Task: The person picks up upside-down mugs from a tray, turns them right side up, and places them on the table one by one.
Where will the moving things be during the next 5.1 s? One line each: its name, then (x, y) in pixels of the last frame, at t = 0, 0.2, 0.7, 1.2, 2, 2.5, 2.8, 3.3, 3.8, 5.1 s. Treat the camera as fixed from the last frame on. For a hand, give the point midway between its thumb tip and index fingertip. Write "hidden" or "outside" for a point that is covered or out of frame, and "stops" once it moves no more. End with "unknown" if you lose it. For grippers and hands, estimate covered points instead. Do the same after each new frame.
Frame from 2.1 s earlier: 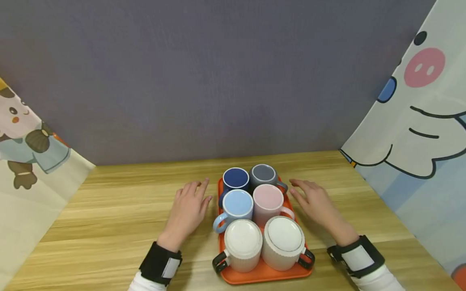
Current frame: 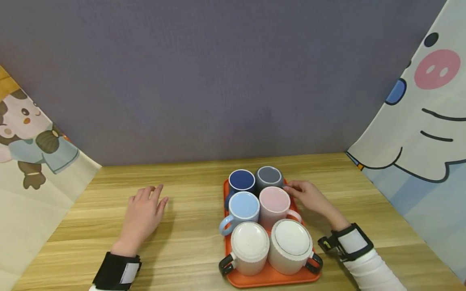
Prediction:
gray mug with white interior: (269, 179) (269, 178) (269, 178) (274, 168) (282, 149) (285, 143) (286, 139) (287, 132) (282, 126) (268, 126)
left hand: (165, 194) (159, 195) (162, 193) (173, 184) (194, 171) (213, 163) (223, 160) (239, 155) (250, 149) (270, 149)
right hand: (286, 192) (287, 191) (287, 191) (293, 178) (300, 162) (303, 156) (305, 152) (308, 146) (304, 143) (288, 143)

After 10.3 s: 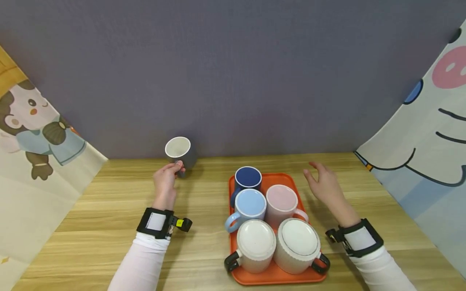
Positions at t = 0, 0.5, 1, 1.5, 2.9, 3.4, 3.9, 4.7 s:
left hand: (181, 163) (179, 165) (179, 167) (178, 168) (169, 159) (202, 161) (225, 175) (238, 192)
right hand: (312, 168) (316, 172) (322, 175) (323, 176) (325, 175) (315, 172) (308, 169) (299, 167)

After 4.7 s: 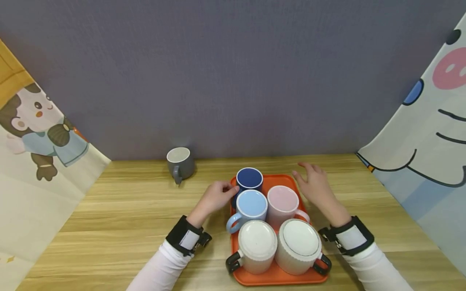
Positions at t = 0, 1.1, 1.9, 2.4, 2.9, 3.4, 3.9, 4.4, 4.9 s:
dark blue mug: (249, 181) (249, 181) (248, 181) (246, 177) (244, 166) (244, 153) (243, 143) (248, 137) (250, 131)
left hand: (239, 193) (241, 194) (241, 194) (239, 190) (237, 177) (236, 164) (235, 156) (239, 150) (241, 145)

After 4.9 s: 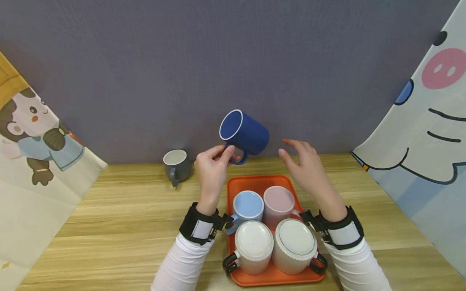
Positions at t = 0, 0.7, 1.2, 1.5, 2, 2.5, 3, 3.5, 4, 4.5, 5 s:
dark blue mug: (245, 133) (251, 127) (258, 125) (263, 126) (264, 128) (265, 129) (265, 129) (264, 129) (263, 128) (259, 127) (251, 121)
left hand: (236, 146) (243, 143) (250, 142) (255, 143) (257, 145) (259, 146) (260, 147) (259, 146) (258, 147) (250, 149) (231, 153)
right hand: (284, 147) (274, 148) (266, 155) (267, 155) (267, 153) (268, 154) (270, 152) (275, 149) (278, 145) (272, 141) (259, 135)

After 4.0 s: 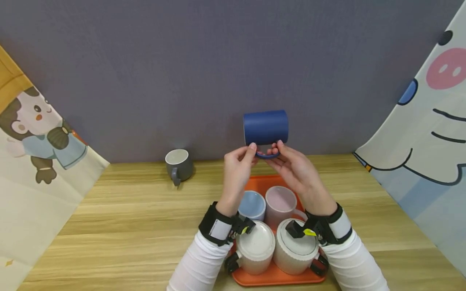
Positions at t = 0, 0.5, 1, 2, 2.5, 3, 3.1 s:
dark blue mug: (266, 128) (262, 126) (253, 121) (228, 126) (220, 131) (210, 136) (209, 138)
left hand: (260, 147) (252, 149) (234, 153) (212, 172) (201, 181) (184, 185) (180, 185)
right hand: (280, 144) (275, 141) (261, 135) (230, 135) (218, 138) (206, 142) (205, 143)

